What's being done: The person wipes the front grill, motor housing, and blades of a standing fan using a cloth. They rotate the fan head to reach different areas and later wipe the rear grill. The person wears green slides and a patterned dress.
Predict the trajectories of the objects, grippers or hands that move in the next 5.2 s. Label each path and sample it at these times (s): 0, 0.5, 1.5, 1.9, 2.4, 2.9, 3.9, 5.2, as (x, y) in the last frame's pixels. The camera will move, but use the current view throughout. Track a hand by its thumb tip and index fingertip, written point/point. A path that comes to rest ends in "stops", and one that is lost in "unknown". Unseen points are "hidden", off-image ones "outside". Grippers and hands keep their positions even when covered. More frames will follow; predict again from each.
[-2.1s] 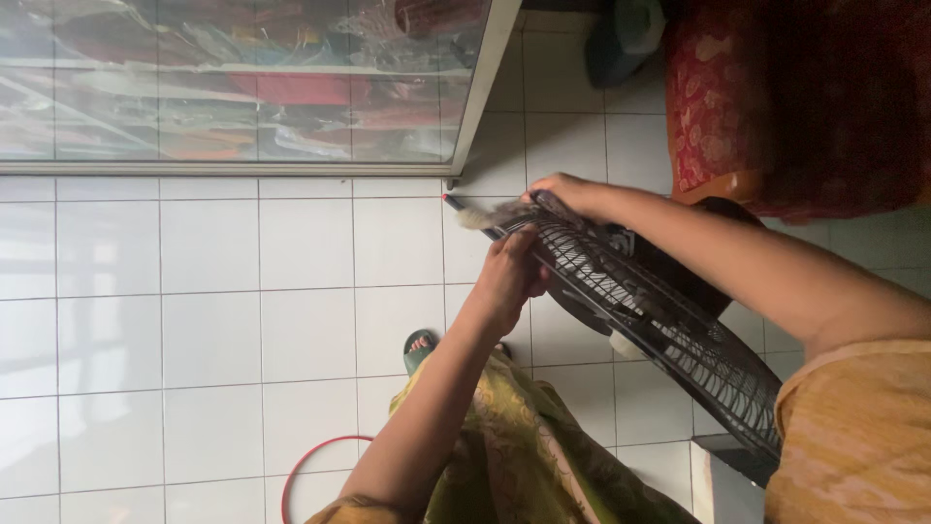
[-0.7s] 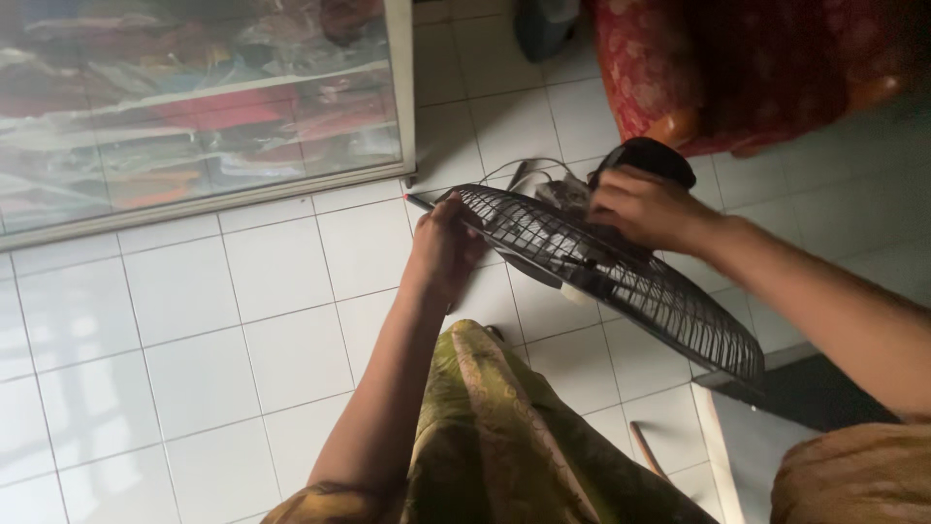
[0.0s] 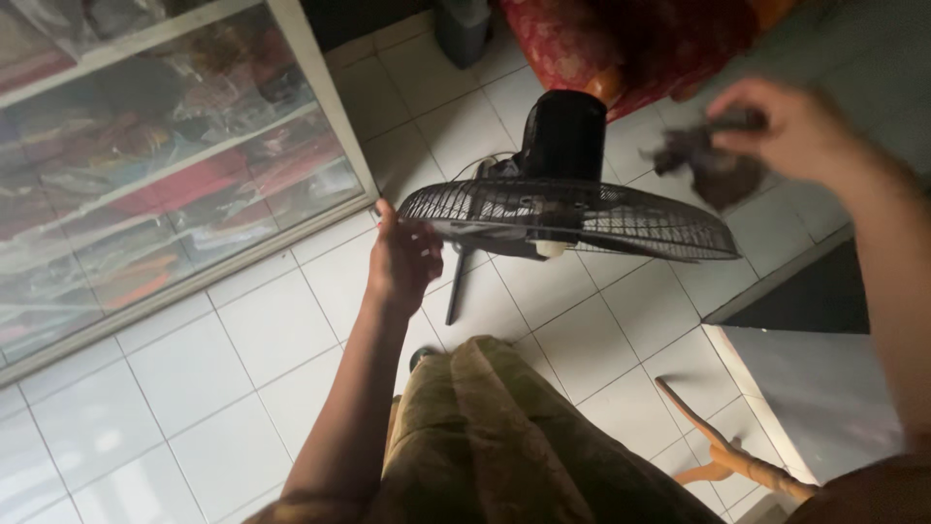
black standing fan: (556, 211) (548, 234) (540, 221) (539, 226) (538, 229) (548, 225) (560, 230) (592, 187)
dark gray cloth: (713, 160) (511, 160) (618, 194) (516, 112) (524, 149) (633, 187) (630, 312) (577, 267)
left hand: (378, 204)/(420, 230) (573, 273)/(589, 244) (505, 261)/(528, 236) (516, 274)/(515, 242) (511, 266)/(497, 249) (500, 265)/(498, 236) (514, 252)/(501, 229) (520, 224)/(501, 193)
right hand: (715, 140)/(706, 116) (514, 203)/(511, 192) (599, 175)/(594, 194) (514, 131)/(505, 106) (558, 190)/(559, 160) (629, 180)/(617, 170) (658, 297)/(651, 294) (575, 238)/(556, 241)

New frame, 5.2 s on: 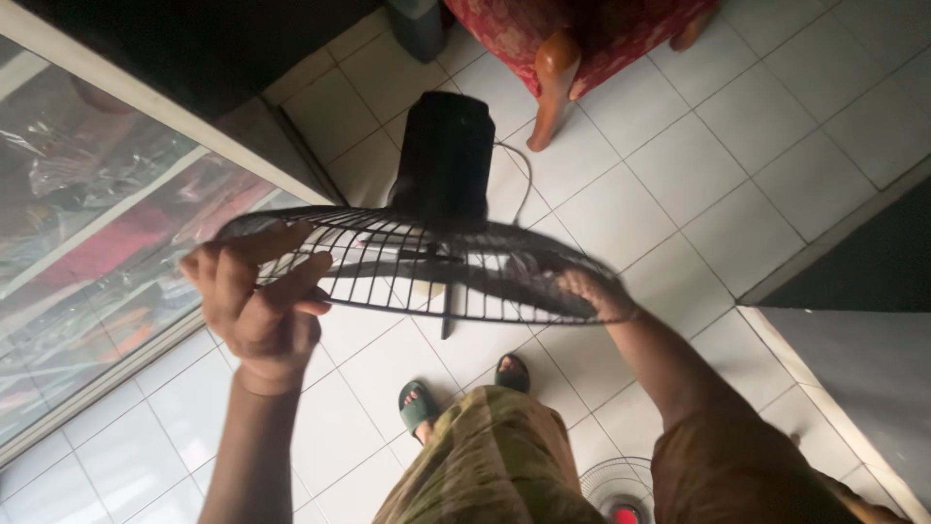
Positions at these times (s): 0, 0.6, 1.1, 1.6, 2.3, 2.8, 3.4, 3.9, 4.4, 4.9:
black standing fan: (433, 245) (437, 237) (430, 247) (408, 285) (414, 301) (431, 290) (428, 292) (415, 303) (493, 287) (519, 288)
dark gray cloth: (545, 277) (551, 204) (602, 191) (568, 230) (562, 274) (674, 235) (390, 282) (227, 207) (432, 224) (444, 216)
left hand: (338, 310)/(328, 264) (350, 295)/(339, 247) (380, 300)/(369, 260) (407, 337)/(396, 299) (395, 340)/(390, 305) (415, 315)/(397, 285) (441, 299)/(350, 255) (262, 214)/(176, 160) (434, 236)/(452, 212) (459, 223)/(471, 218)
right hand: (538, 244)/(519, 249) (551, 185)/(532, 188) (556, 169)/(542, 171) (527, 215)/(492, 218) (546, 248)/(526, 252) (629, 240)/(630, 238) (390, 292)/(381, 249) (439, 322)/(428, 187) (586, 305)/(552, 268) (674, 347)/(621, 279)

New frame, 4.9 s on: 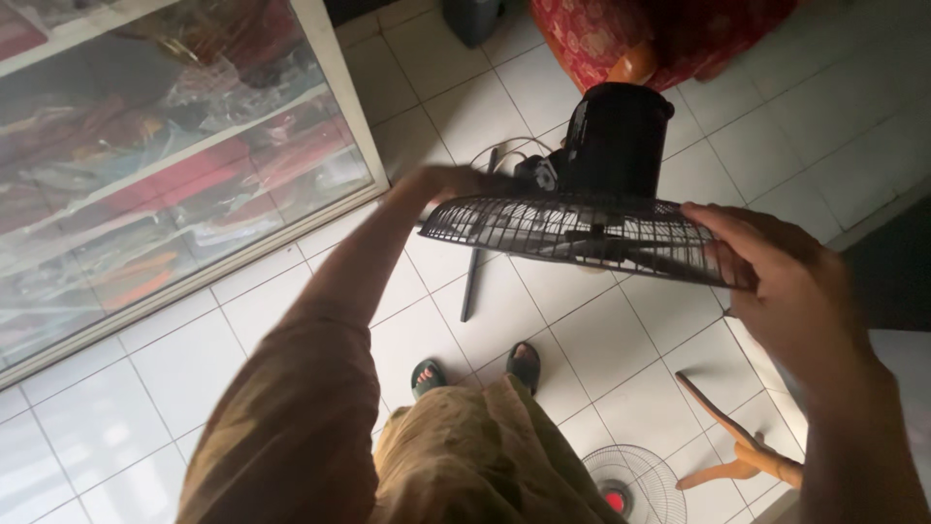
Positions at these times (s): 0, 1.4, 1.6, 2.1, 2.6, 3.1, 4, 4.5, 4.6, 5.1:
black standing fan: (599, 218) (586, 210) (589, 207) (579, 179) (539, 170) (536, 178) (552, 169) (569, 182) (572, 189) (572, 189)
dark gray cloth: (487, 183) (458, 198) (455, 241) (458, 217) (514, 273) (505, 245) (619, 257) (659, 262) (654, 266) (816, 354)
left hand: (502, 190)/(510, 190) (462, 212)/(480, 190) (461, 209)/(472, 227) (436, 223)/(449, 215) (560, 225)/(561, 217) (555, 224)/(545, 209) (680, 245)/(684, 247) (688, 243)/(701, 240) (681, 249)/(695, 244) (806, 310)/(827, 317)
right hand: (735, 274)/(701, 210) (726, 253)/(683, 191) (733, 246)/(686, 186) (675, 186)/(674, 150) (601, 170)/(587, 122) (600, 163)/(595, 120) (602, 145)/(592, 112) (643, 216)/(641, 128) (780, 195)/(772, 136) (754, 321)/(724, 295)

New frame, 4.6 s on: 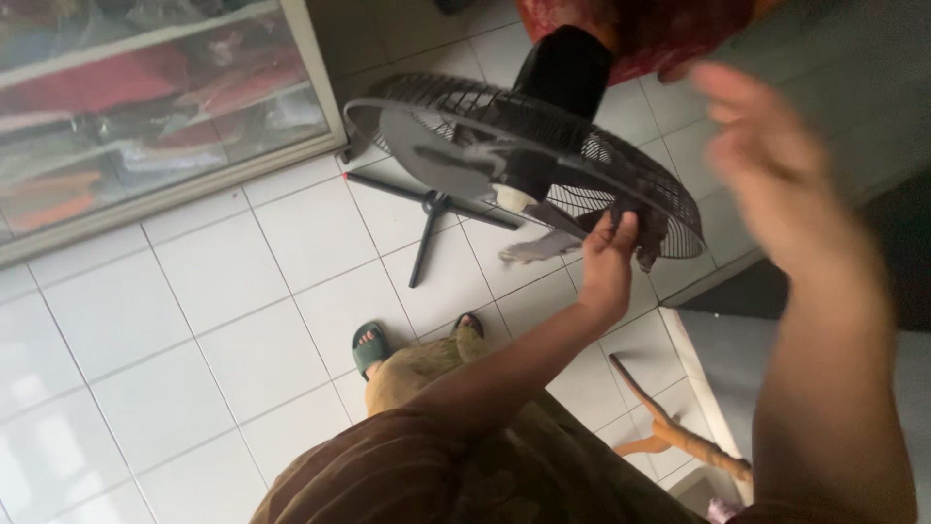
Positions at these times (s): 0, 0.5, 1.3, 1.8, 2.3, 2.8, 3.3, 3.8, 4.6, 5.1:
black standing fan: (531, 153) (531, 153) (531, 153) (531, 153) (536, 88) (529, 91) (525, 109) (522, 110) (515, 104) (529, 114)
dark gray cloth: (604, 233) (743, 313) (605, 307) (533, 269) (546, 161) (549, 155) (604, 160) (579, 157) (572, 168) (630, 162)
left hand: (630, 216)/(642, 212) (738, 271)/(753, 280) (548, 254)/(564, 286) (519, 246)/(525, 242) (545, 160)/(535, 160) (561, 156)/(569, 148) (626, 175)/(625, 152) (612, 168)/(591, 150) (590, 166)/(590, 171) (661, 187)/(657, 175)
right hand: (730, 148)/(725, 94) (687, 291)/(662, 267) (656, 280)/(624, 271) (716, 240)/(722, 230) (650, 163)/(663, 86) (651, 130)/(653, 74) (661, 141)/(662, 87) (656, 142)/(657, 92) (642, 138)/(646, 84) (652, 165)/(651, 81)

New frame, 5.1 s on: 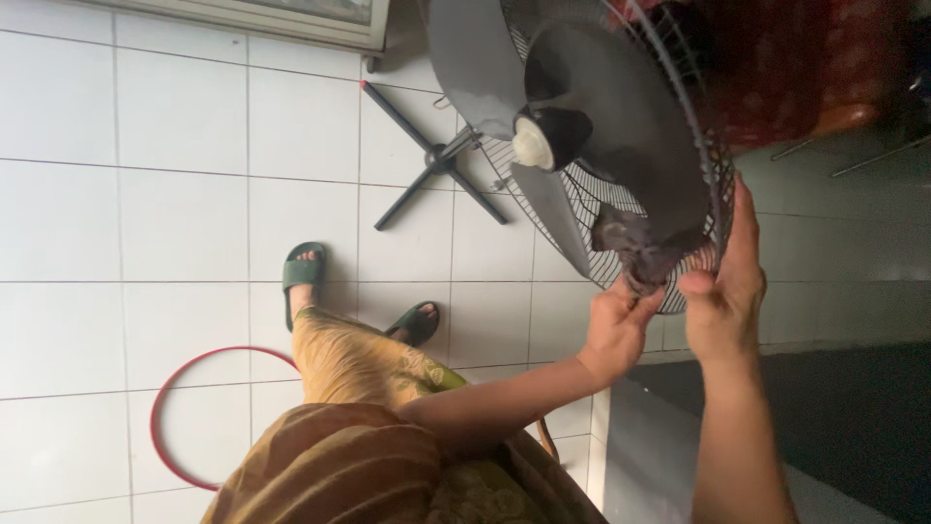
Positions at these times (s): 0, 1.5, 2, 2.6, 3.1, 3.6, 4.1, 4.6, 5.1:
black standing fan: (575, 131) (560, 204) (524, 208) (537, 215) (531, 212) (543, 203) (513, 214) (559, 228) (564, 230)
dark gray cloth: (640, 245) (605, 282) (543, 256) (639, 253) (521, 252) (654, 258) (594, 100) (557, 71) (500, 12)
left hand: (658, 290)/(660, 274) (744, 227)/(738, 137) (659, 225)/(660, 182) (680, 225)/(684, 199) (678, 228)/(679, 206) (683, 204)/(699, 165) (515, 110)/(487, 41) (561, 124)/(537, 17) (557, 141)/(519, 83)
right hand: (694, 287)/(732, 177) (605, 251)/(600, 249) (536, 241)/(532, 238) (624, 280)/(621, 237) (532, 202)/(530, 192) (647, 276)/(643, 249) (613, 171)/(619, 140) (583, 120)/(581, 97) (553, 45)/(536, 7)

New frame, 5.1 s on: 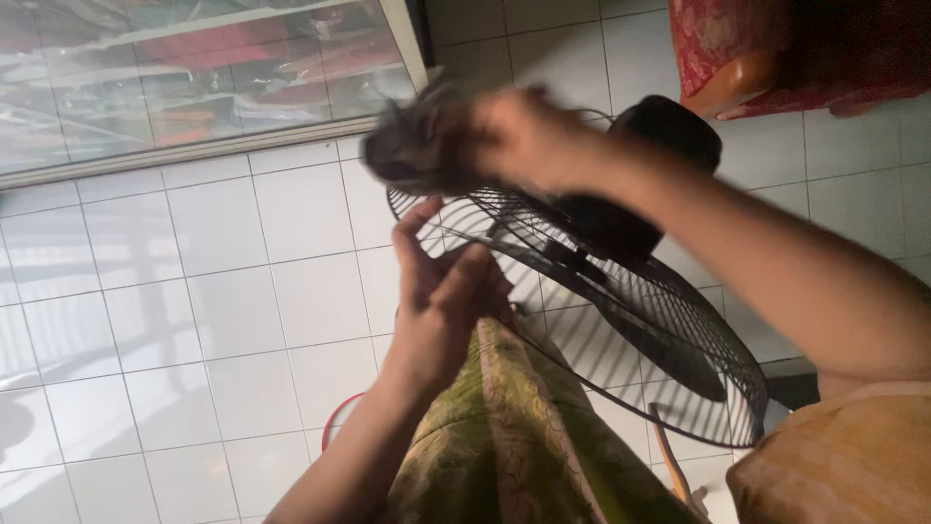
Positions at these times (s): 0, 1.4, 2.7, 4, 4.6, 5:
black standing fan: (582, 262) (590, 238) (589, 237) (578, 204) (602, 200) (651, 232)
dark gray cloth: (422, 146) (548, 157) (644, 105) (614, 181) (683, 217) (671, 282)
left hand: (473, 254)/(440, 209) (545, 240)/(524, 218) (506, 228)/(485, 199) (398, 170)/(388, 144) (453, 132)/(438, 112) (543, 209)/(497, 112)
right hand: (476, 145)/(450, 124) (584, 161)/(568, 157) (600, 161)/(596, 131) (625, 198)/(621, 194) (699, 238)/(686, 229) (683, 286)/(701, 284)

